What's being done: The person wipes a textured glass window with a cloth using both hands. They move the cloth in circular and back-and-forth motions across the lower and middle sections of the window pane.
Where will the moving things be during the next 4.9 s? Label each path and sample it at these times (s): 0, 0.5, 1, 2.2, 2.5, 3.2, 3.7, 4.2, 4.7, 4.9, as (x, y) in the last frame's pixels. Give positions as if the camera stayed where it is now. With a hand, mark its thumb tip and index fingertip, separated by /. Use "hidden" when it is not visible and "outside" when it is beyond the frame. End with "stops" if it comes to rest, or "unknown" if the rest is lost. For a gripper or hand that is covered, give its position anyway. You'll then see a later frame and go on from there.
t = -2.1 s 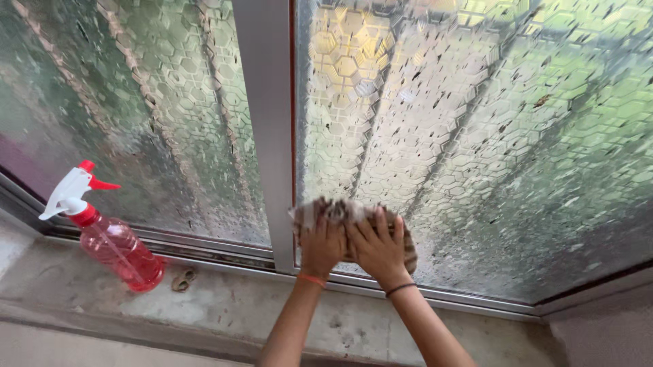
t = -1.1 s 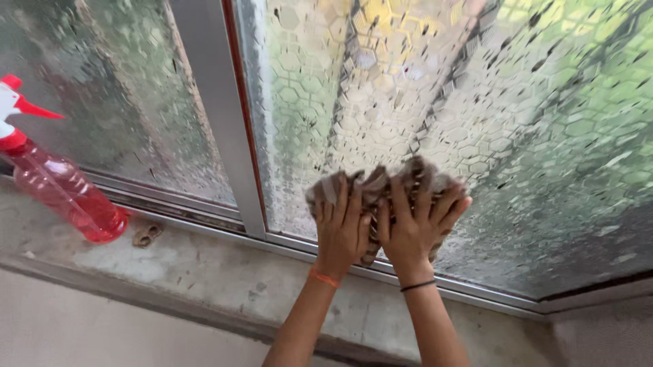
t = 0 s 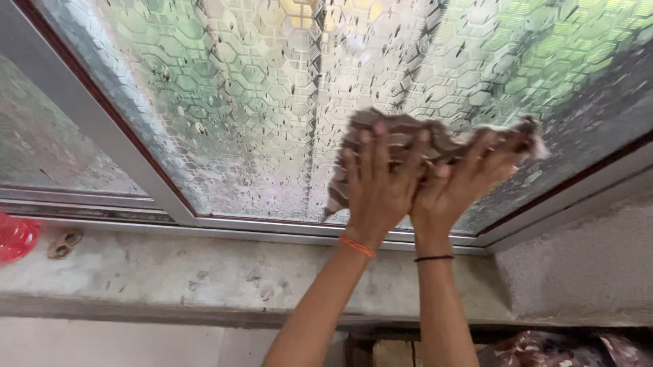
brown striped cloth: (423, 155) (400, 162) (432, 197) (461, 209) (427, 185) (474, 181) (410, 206) (434, 226) (432, 208) (422, 200)
left hand: (412, 170)/(407, 140) (399, 174)/(372, 139) (417, 211)/(394, 183) (449, 215)/(445, 194) (419, 194)/(386, 170) (465, 193)/(440, 165) (408, 209)/(387, 199) (419, 230)/(412, 216) (410, 212)/(398, 184) (404, 209)/(395, 177)
right hand: (436, 170)/(476, 142) (417, 175)/(452, 147) (453, 197)/(492, 181) (476, 204)/(522, 194) (444, 193)/(483, 172) (490, 187)/(528, 168) (427, 203)/(439, 198) (456, 223)/(502, 219) (452, 199)/(478, 186) (443, 196)/(476, 185)

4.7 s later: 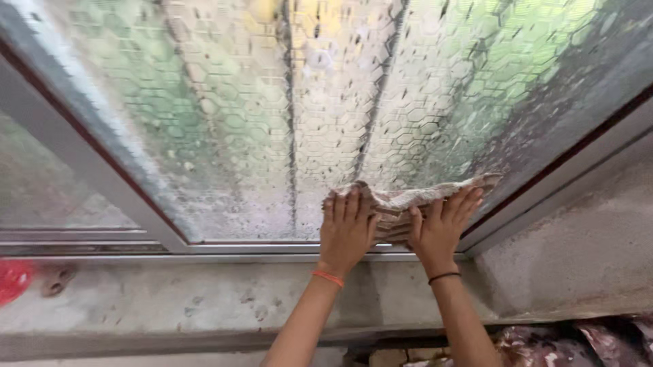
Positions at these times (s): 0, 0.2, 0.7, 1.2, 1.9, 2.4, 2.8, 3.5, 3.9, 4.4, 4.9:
brown striped cloth: (398, 211) (388, 204) (407, 220) (431, 232) (447, 243) (406, 242) (402, 218) (392, 226) (421, 234) (419, 243) (408, 239)
left hand: (379, 216)/(365, 191) (372, 214)/(361, 185) (389, 231)/(371, 205) (425, 229)/(410, 218) (441, 250)/(424, 235) (405, 245)/(386, 237) (389, 229)/(365, 219) (405, 233)/(374, 212) (441, 241)/(417, 216) (441, 255)/(417, 229) (406, 252)/(393, 237)
right hand: (416, 201)/(438, 188) (406, 199)/(435, 187) (425, 217)/(458, 195) (436, 228)/(468, 206) (450, 239)/(484, 214) (411, 249)/(426, 221) (400, 223)/(425, 196) (398, 233)/(409, 207) (417, 234)/(448, 214) (425, 241)/(460, 225) (409, 236)/(434, 216)

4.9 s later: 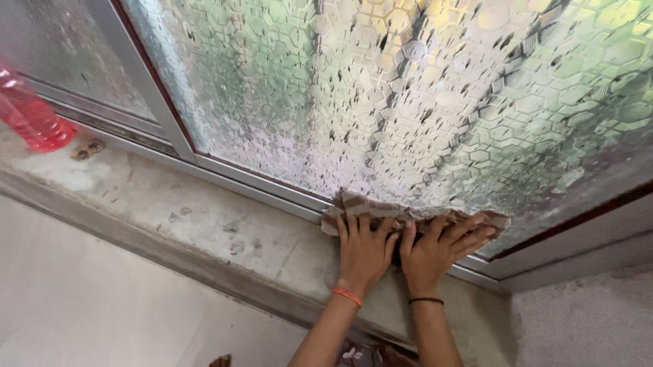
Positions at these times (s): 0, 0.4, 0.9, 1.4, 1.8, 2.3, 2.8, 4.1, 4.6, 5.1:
brown striped cloth: (406, 222) (404, 223) (402, 226) (435, 181) (380, 202) (408, 222) (435, 213) (410, 209) (450, 193) (449, 170)
left hand: (397, 233)/(390, 212) (393, 238)/(390, 212) (388, 242)/(383, 220) (419, 188)/(405, 166) (373, 198)/(348, 177) (413, 228)/(387, 200) (425, 213)/(428, 191) (402, 215)/(405, 189) (440, 208)/(448, 181) (424, 180)/(430, 149)
right hand: (412, 221)/(447, 208) (410, 224)/(444, 209) (404, 228)/(445, 216) (429, 194)/(493, 191) (385, 211)/(418, 186) (415, 230)/(452, 214) (446, 221)/(493, 213) (417, 218)/(471, 209) (452, 206)/(496, 190) (454, 186)/(506, 169)

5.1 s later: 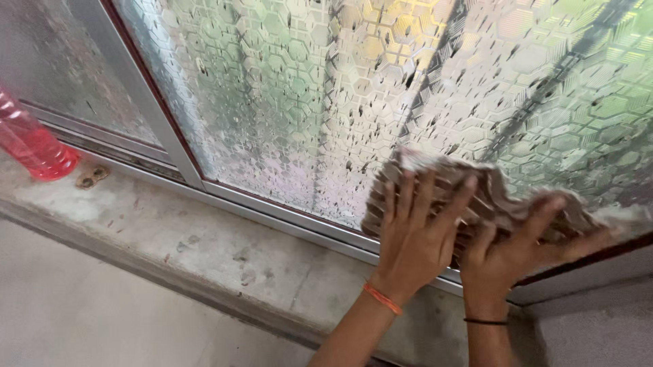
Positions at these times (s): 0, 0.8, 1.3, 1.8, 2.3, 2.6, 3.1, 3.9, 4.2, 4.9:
brown striped cloth: (474, 208) (444, 244) (467, 245) (485, 236) (475, 228) (421, 257) (436, 263) (392, 221) (458, 250) (419, 250)
left hand: (448, 219)/(454, 187) (434, 247)/(435, 221) (445, 251)/(459, 226) (463, 255)/(465, 223) (458, 244)/(444, 215) (421, 259)/(415, 233) (419, 260)/(429, 242) (377, 227)/(358, 196) (430, 264)/(429, 231) (413, 254)/(404, 224)
right hand: (479, 223)/(537, 208) (442, 254)/(495, 242) (466, 257)/(529, 252) (487, 245)/(549, 236) (477, 247)/(533, 233) (429, 274)/(465, 253) (439, 271)/(469, 257) (397, 230)/(421, 204) (461, 255)/(511, 242) (425, 257)/(468, 241)

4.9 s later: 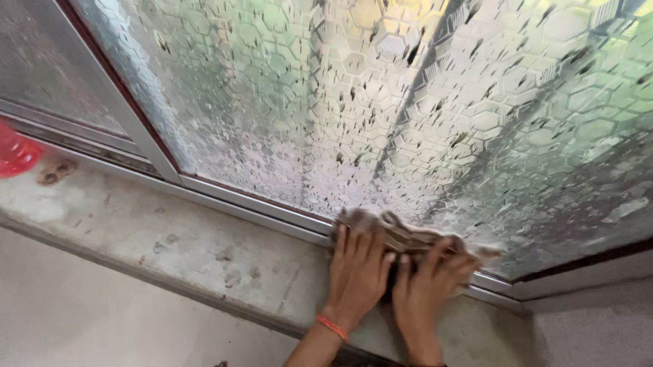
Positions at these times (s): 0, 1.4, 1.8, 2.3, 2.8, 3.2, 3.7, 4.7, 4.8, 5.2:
brown striped cloth: (404, 247) (424, 221) (389, 240) (403, 244) (425, 219) (366, 170) (306, 186) (242, 193) (218, 183) (228, 158)
left hand: (398, 252)/(388, 220) (414, 235)/(398, 205) (384, 243)/(369, 215) (389, 251)/(378, 226) (410, 228)/(403, 198) (353, 170)/(317, 134) (293, 173)/(277, 159) (222, 191)/(226, 170) (195, 180)/(197, 158) (198, 158)/(197, 137)
right hand: (410, 254)/(454, 236) (430, 241)/(470, 223) (387, 252)/(429, 230) (405, 253)/(448, 238) (423, 230)/(475, 215) (375, 189)/(402, 152) (319, 204)/(316, 171) (247, 200)/(259, 176) (223, 189)/(229, 164) (233, 173)/(239, 151)

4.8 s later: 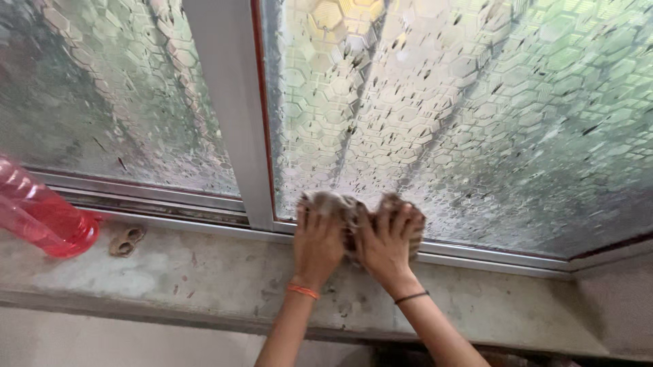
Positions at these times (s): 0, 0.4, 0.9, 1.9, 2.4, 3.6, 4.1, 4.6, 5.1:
brown striped cloth: (359, 224) (364, 200) (314, 175) (387, 202) (527, 173) outside outside (622, 214) outside
left hand: (342, 226)/(340, 205) (342, 205)/(339, 186) (298, 184)/(286, 164) (374, 206)/(357, 176) (511, 194)/(496, 151) (643, 185)/(616, 155) outside (647, 220)/(652, 186) outside
right hand: (356, 229)/(361, 204) (361, 211)/(364, 190) (317, 187)/(325, 161) (391, 201)/(435, 181) (541, 170)/(598, 147) outside outside (614, 215)/outside (648, 179)/outside

